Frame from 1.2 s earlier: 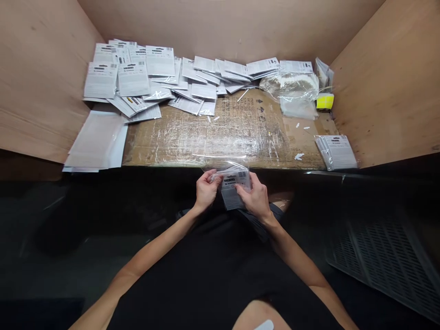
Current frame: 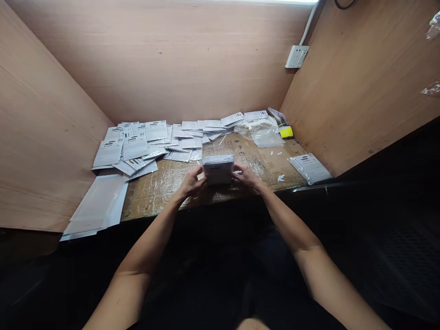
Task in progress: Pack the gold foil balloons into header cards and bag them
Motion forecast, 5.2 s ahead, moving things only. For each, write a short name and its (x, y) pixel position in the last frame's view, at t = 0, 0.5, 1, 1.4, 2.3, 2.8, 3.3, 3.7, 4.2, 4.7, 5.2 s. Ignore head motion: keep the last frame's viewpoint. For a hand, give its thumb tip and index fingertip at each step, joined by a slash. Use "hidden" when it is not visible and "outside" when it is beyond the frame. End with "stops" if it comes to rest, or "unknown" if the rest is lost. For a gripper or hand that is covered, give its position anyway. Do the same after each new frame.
stack of white header-card packets: (218, 170) (219, 170) (220, 173) (230, 175) (239, 172) (236, 158) (234, 158) (234, 160) (234, 162) stops
clear plastic bag: (218, 159) (219, 168) (220, 173) (231, 180) (240, 180) (239, 164) (237, 165) (235, 167) (235, 170) stops
left hand: (212, 178)/(209, 169) (209, 174)/(207, 165) (209, 179)/(207, 175) (221, 178)/(216, 173) (245, 186)/(249, 170) (240, 168)/(240, 169) (243, 163)/(244, 155) (244, 170)/(245, 157) (241, 169)/(245, 160) (242, 171)/(245, 162) (242, 175)/(246, 165)
right hand: (230, 174)/(230, 172) (228, 173)/(229, 170) (227, 179)/(229, 180) (241, 171)/(243, 172) (253, 194)/(253, 206) (266, 186)/(262, 195) (243, 180)/(239, 182) (238, 189)/(234, 193) (241, 186)/(239, 189) (236, 190)/(235, 192) (254, 211)/(252, 212)

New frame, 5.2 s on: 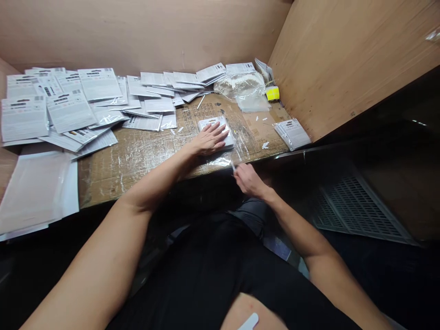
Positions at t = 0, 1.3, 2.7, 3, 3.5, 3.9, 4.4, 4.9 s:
stack of white header-card packets: (216, 134) (218, 156) (264, 131) stops
clear plastic bag: (217, 140) (218, 156) (264, 131) stops
stack of white header-card packets: (264, 72) (264, 72) (260, 66) (245, 27) (188, 108) (191, 116) (184, 102) (177, 105)
left hand: (225, 144)/(229, 133) (210, 162)/(204, 165) (204, 123)/(205, 126) (203, 116)/(204, 124) (186, 108)/(187, 107) (186, 106)/(190, 109) (173, 96)/(175, 97) (158, 91)/(163, 95)
right hand: (237, 180)/(236, 182) (233, 156)/(236, 160) (259, 71)/(265, 63) (252, 43)/(248, 39) (194, 113)/(194, 89) (223, 86)/(228, 87) (201, 96)/(205, 98) (191, 106)/(194, 109)

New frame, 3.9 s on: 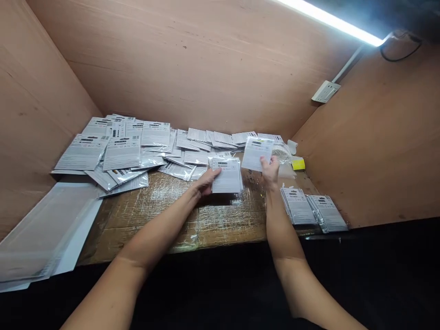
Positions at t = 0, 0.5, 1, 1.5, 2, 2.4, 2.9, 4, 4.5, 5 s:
stack of white header-card packets: (225, 175) (224, 164) (217, 165) (230, 161) (230, 170) (189, 144) (165, 138) (175, 134) (190, 149) (197, 147)
gold foil balloon packet: (243, 138) (243, 138) (243, 138) (243, 138) (243, 138) (245, 137) (223, 122) hidden hidden hidden
left hand: (225, 168)/(225, 168) (218, 160)/(217, 157) (206, 153)/(207, 154) (215, 159)/(221, 165) (227, 177)/(221, 165) (185, 144)/(189, 148) (165, 138)/(171, 145) (163, 140)/(166, 142) (184, 154)/(185, 150) (191, 150)/(193, 145)
right hand: (260, 156)/(263, 156) (240, 162)/(242, 161) (231, 170)/(230, 169) (237, 166)/(235, 159) (228, 181)/(227, 168) (230, 148)/(230, 145) (233, 123)/(232, 122) (249, 140)/(248, 137) (245, 130)/(244, 128) (233, 136)/(239, 139)

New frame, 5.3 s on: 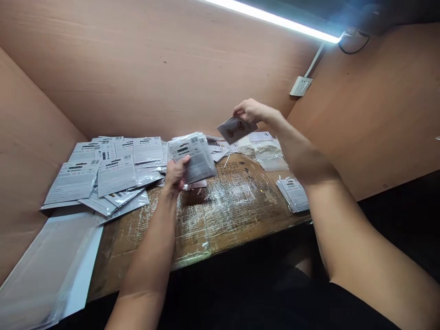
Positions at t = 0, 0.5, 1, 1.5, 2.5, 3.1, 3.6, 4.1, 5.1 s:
stack of white header-card packets: (192, 159) (232, 172) (248, 180) (245, 190) (263, 204) (311, 274) (304, 269) (298, 266) (279, 264)
gold foil balloon packet: (236, 128) (232, 172) hidden hidden hidden hidden hidden hidden hidden
bunch of clear plastic bags: hidden hidden hidden hidden hidden (305, 168) (309, 152) (319, 207) (268, 223)
left hand: (191, 156)/(188, 153) (230, 175)/(225, 167) (241, 192)/(227, 164) (251, 195)/(244, 186) (264, 200)/(254, 193) (282, 168)/(281, 163) (279, 152)/(280, 153) (250, 183)/(246, 190) (238, 230)/(233, 233)
right hand: (238, 120)/(235, 121) (234, 163)/(245, 136) (250, 188)/(249, 176) (247, 202)/(246, 185) (274, 214)/(268, 197) (320, 271)/(311, 265) (313, 265)/(300, 260) (307, 264)/(298, 260) (288, 259)/(277, 256)

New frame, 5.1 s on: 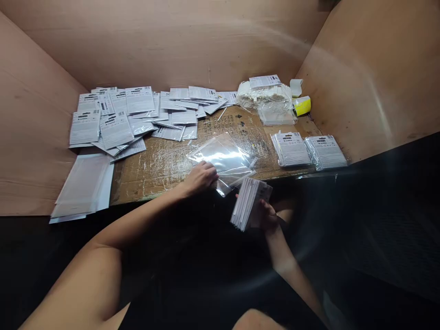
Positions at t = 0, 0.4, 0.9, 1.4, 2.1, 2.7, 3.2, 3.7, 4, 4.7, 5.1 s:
stack of white header-card packets: (250, 204) (251, 210) (232, 206) (237, 195) (230, 218) (226, 195) (200, 155) (193, 150) stops
clear plastic bag: hidden hidden (217, 164) (210, 176) (223, 177) (216, 166) (185, 106) (182, 102) (180, 103) (176, 98) (178, 102)
left hand: (219, 176)/(216, 179) (212, 153)/(212, 148) (210, 164)/(203, 172) (208, 195)/(203, 190) (215, 189)/(216, 193) (203, 182)/(209, 183) (181, 146)/(186, 147) (184, 142)/(178, 136) stops
right hand: (258, 200)/(252, 199) (261, 207)/(256, 206) (240, 200)/(236, 196) (243, 191)/(240, 188) (230, 214)/(228, 205) (225, 192)/(233, 180) (199, 153)/(215, 143) (192, 142)/(203, 132) (193, 137)/(203, 135) (198, 135)/(209, 131) (207, 129)/(209, 135)

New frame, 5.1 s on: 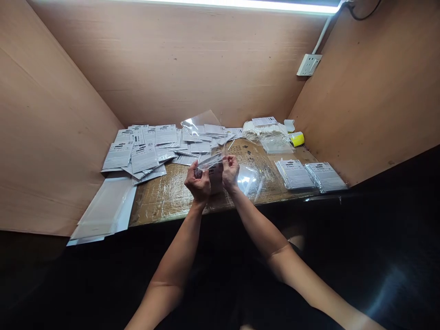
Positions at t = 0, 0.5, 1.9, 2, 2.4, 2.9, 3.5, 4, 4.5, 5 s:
stack of white header-card packets: (212, 171) (212, 173) (210, 170) (209, 171) (208, 171) (205, 170) (203, 172) (205, 172) (205, 168) (205, 165)
clear plastic bag: (204, 137) (209, 139) (205, 133) (203, 134) (203, 132) (203, 135) (189, 128) (186, 130) (199, 137) (198, 130)
left hand: (206, 167)/(199, 161) (203, 167)/(195, 163) (205, 168)/(197, 160) (204, 170)/(196, 160) (198, 165)/(198, 161) (198, 164)/(195, 157) (192, 166)/(191, 160) (188, 157)/(191, 165) (203, 159)/(198, 160) (208, 161)/(198, 159)
right hand: (225, 156)/(225, 161) (228, 163)/(229, 166) (213, 163)/(220, 156) (214, 163)/(217, 157) (206, 162)/(215, 157) (202, 163)/(215, 153) (209, 165)/(216, 161) (207, 168)/(215, 158) (200, 167)/(212, 145) (201, 166)/(213, 147)

